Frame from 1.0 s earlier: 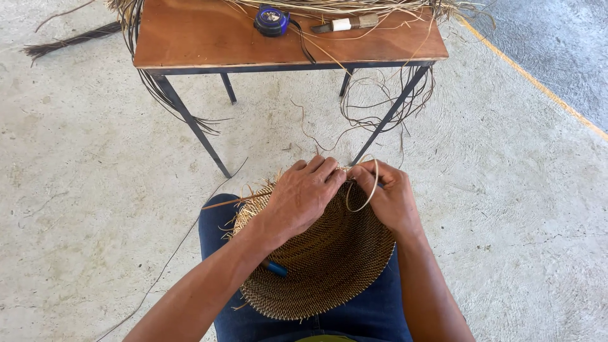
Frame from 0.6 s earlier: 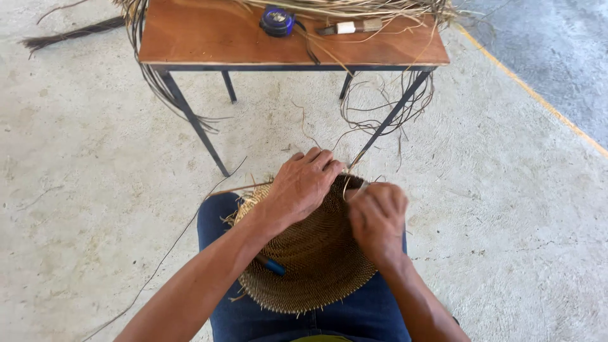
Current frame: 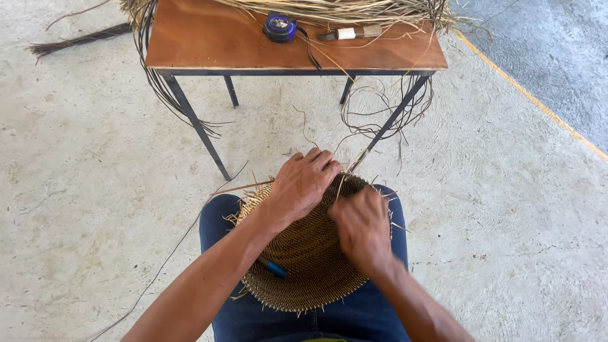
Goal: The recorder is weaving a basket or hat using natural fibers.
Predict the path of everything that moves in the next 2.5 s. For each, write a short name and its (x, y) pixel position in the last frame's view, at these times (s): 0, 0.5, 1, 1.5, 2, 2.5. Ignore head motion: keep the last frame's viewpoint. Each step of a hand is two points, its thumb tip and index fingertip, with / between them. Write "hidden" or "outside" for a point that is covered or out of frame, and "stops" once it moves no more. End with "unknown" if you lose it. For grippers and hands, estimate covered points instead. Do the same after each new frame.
pale fiber weaving strand: (339, 189) (342, 192) (357, 211) (375, 194) (373, 196) (372, 190)
left hand: (327, 177)/(336, 166) (329, 179)/(339, 167) (322, 174)/(336, 166) (321, 187)/(330, 171) (322, 189)/(330, 173) (325, 191)/(331, 175)
right hand: (341, 206)/(337, 201) (333, 212)/(327, 213) (384, 208)/(403, 191) (362, 162)/(362, 155) (357, 166)/(358, 161) (350, 168)/(348, 171)

